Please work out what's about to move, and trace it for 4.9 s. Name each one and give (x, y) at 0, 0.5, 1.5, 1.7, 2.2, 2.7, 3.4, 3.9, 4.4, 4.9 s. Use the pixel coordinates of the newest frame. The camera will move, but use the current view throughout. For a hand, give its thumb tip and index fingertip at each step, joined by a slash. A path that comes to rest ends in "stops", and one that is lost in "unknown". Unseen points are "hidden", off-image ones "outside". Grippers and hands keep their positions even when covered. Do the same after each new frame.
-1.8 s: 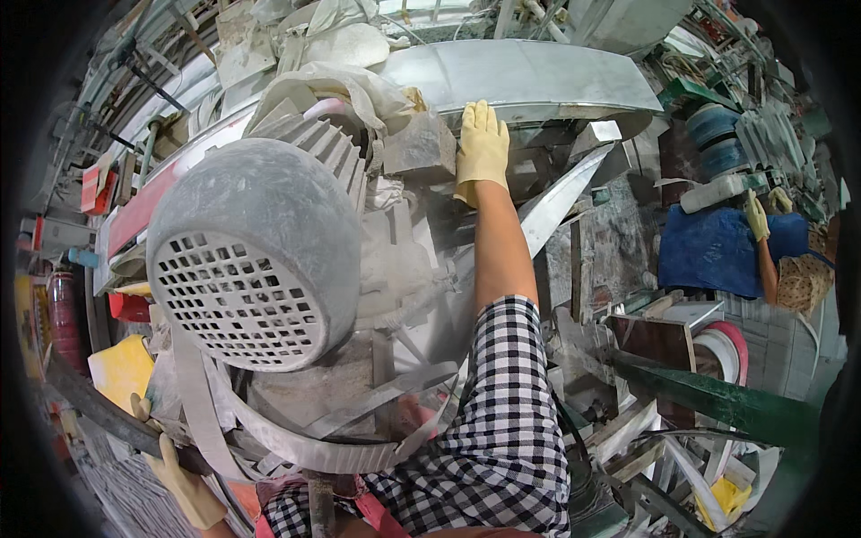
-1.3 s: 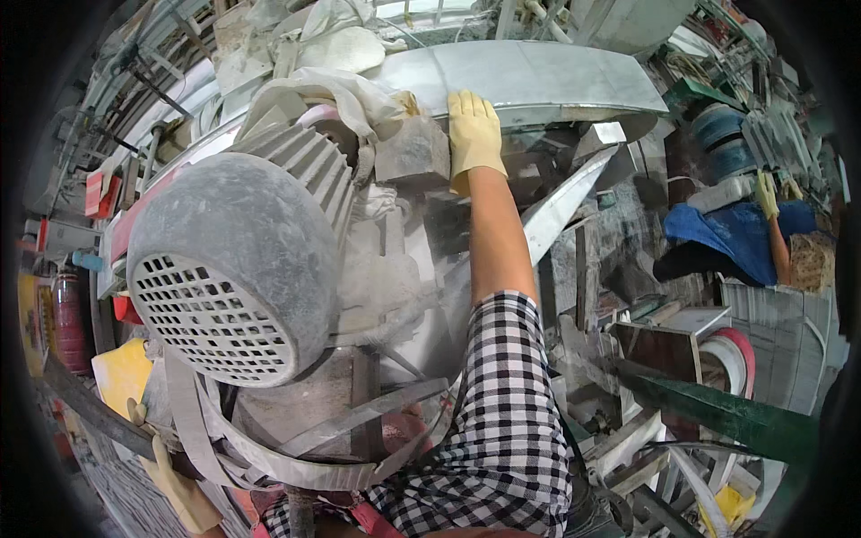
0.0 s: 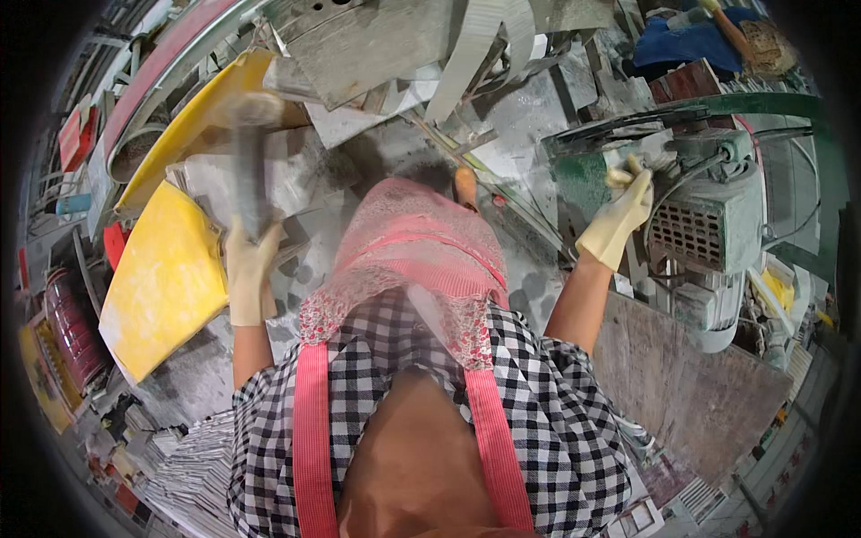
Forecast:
long dark gray bar: (250, 182) (436, 184) (430, 191) (434, 190) (433, 197) (426, 204) (446, 191) (358, 231) (340, 272) (352, 268)
left hand: (276, 214)/(262, 196) (393, 225)/(381, 210) (418, 223)/(405, 222) (427, 217)/(413, 222) (421, 229)/(399, 224) (414, 239)/(390, 235) (433, 235)/(400, 223) (355, 284)/(327, 279) (353, 315)/(331, 314) (362, 303)/(345, 305)
right hand: (648, 169)/(629, 154) (572, 188)/(561, 184) (458, 151)/(463, 143) (455, 153)/(455, 142) (466, 165)/(470, 160) (461, 159)/(460, 158) (452, 162)/(445, 160) (476, 161)/(466, 156) (469, 153)/(463, 160) (471, 156)/(470, 149)

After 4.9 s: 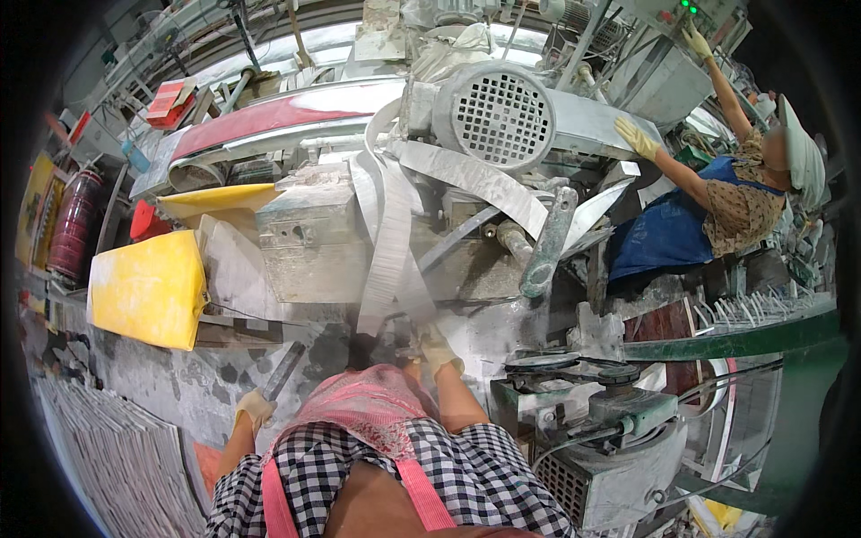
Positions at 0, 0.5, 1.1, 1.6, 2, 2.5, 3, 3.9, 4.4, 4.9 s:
long dark gray bar: (280, 375) (278, 371) (280, 368) (281, 368) (281, 368) (281, 370) (278, 370) (254, 348) (268, 334) (244, 303)
left hand: (273, 405)/(262, 398) (270, 400)/(259, 391) (271, 397)/(259, 394) (272, 399)/(262, 392) (270, 398)/(260, 393) (271, 400)/(261, 394) (269, 401)/(259, 398) (271, 383)/(268, 387) (283, 367)/(285, 366) (267, 341)/(271, 332)
right hand: (423, 335)/(428, 327) (420, 336)/(425, 329) (420, 339)/(423, 332) (418, 339)/(420, 332) (416, 338)/(418, 333) (414, 339)/(414, 334) (406, 351)/(409, 341) (418, 335)/(417, 335) (477, 356)/(474, 365) (478, 352)/(480, 359)

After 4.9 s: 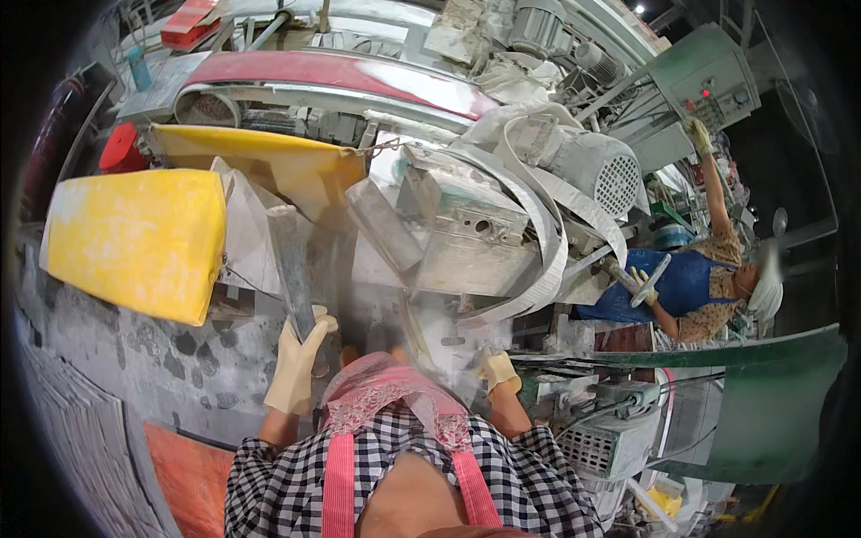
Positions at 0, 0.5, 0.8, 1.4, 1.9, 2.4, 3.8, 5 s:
long dark gray bar: (293, 276) (354, 226) (419, 186) (383, 162) (371, 156) (380, 161) (355, 163) (366, 163)
left hand: (323, 323)/(321, 313) (452, 300)/(433, 271) (460, 247)/(447, 233) (417, 212)/(378, 184) (406, 218)/(358, 184) (411, 216)/(365, 179) (394, 222)/(347, 190) (402, 217)/(360, 186)
right hand: (476, 346)/(475, 353) (557, 310)/(546, 306) (604, 270)/(593, 261) (566, 189)/(576, 172) (552, 169)/(556, 156) (562, 180)/(570, 165) (555, 159)/(551, 149) (580, 170)/(581, 163)

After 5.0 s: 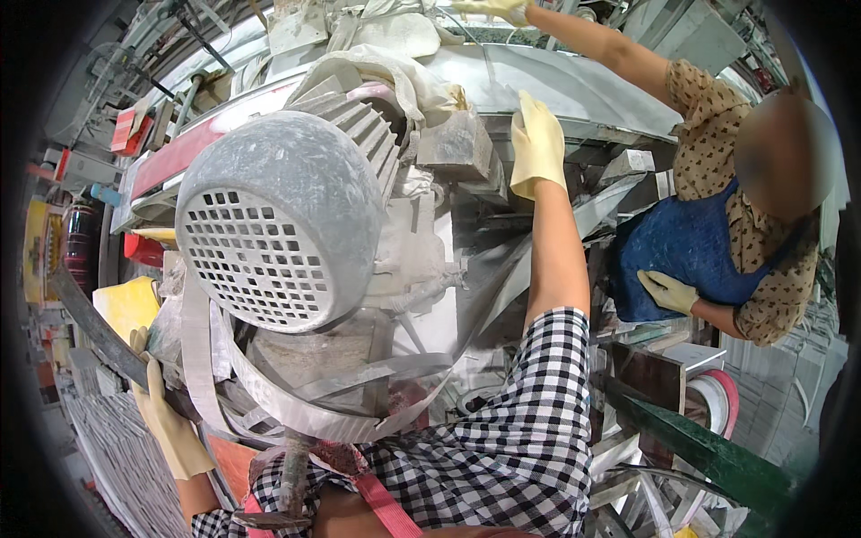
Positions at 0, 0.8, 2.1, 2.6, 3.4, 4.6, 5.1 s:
long dark gray bar: (110, 347) (108, 349) (101, 348) (114, 349) (79, 305) (512, 55) (507, 37)
right hand: (522, 113)/(522, 100) (503, 119)/(498, 104) (506, 106)/(506, 84) (490, 106)/(493, 99) (117, 342)/(84, 268) (509, 67)/(521, 69) (522, 58)/(529, 52)

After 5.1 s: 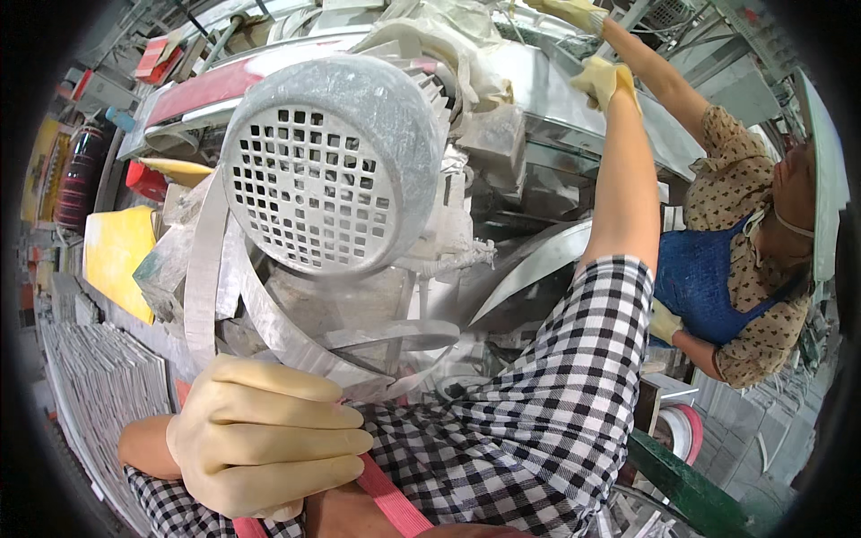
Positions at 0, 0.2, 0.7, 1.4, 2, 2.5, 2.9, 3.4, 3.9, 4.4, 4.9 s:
long dark gray bar: (565, 61) (563, 65) (647, 59) (657, 513) (415, 379) (378, 367) (366, 315) (385, 312) (369, 315) (344, 314) (311, 314)
left hand: (323, 497)/(344, 453) (310, 458)/(341, 430) (327, 393)/(370, 379) (268, 293)/(294, 272) (346, 307)/(359, 303) (310, 305)/(320, 299) (297, 334)/(315, 315) (335, 342)/(342, 348) (347, 349)/(352, 355) (456, 359)/(450, 355) (267, 318)/(285, 306)
right hand: (575, 81)/(580, 78) (570, 83)/(574, 83) (600, 61)/(604, 52) (607, 458)/(643, 397) (408, 428)/(428, 430) (358, 393)/(357, 393) (341, 315)/(323, 307) (382, 325)/(361, 334) (378, 317)/(389, 297) (385, 318)/(396, 302) (344, 322)/(353, 306)

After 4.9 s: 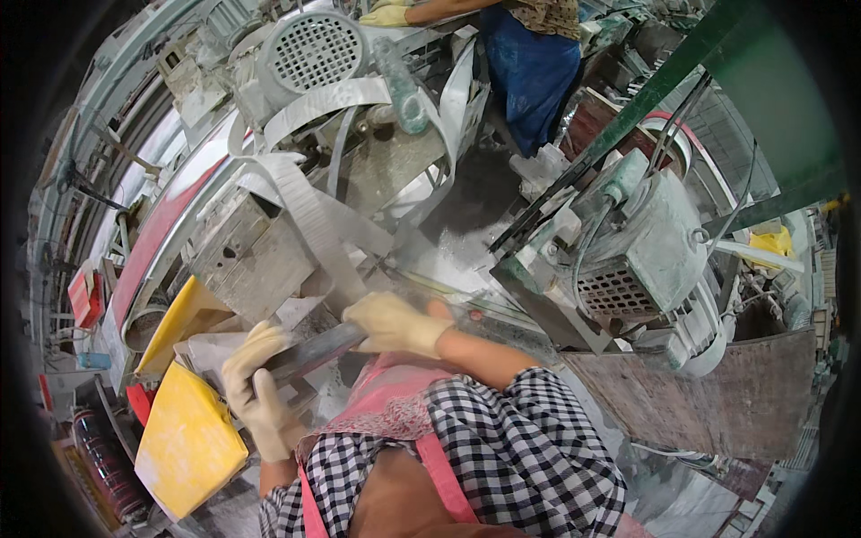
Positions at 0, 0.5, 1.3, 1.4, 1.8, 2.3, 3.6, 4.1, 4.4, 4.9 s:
long dark gray bar: (316, 350) (319, 377) (238, 367) (239, 345) (240, 297) (242, 234) hidden hidden hidden hidden
left hand: (263, 366)/(276, 347) (264, 395)/(272, 394) (211, 419)/(223, 409) (214, 400)/(225, 390) (218, 343)/(228, 334) (224, 266)/(233, 261) (250, 242)/(261, 241) (246, 239)/(258, 239) (252, 243)/(262, 244) (253, 245)/(265, 246)
right hand: (362, 344)/(356, 323) (360, 362)/(340, 344) (357, 312)/(360, 309) (363, 297)/(369, 299) (315, 278)/(295, 261) (260, 172)/(251, 151) (274, 190)/(267, 167) (279, 192)/(264, 164) (279, 192)/(265, 165) (283, 192)/(271, 169)

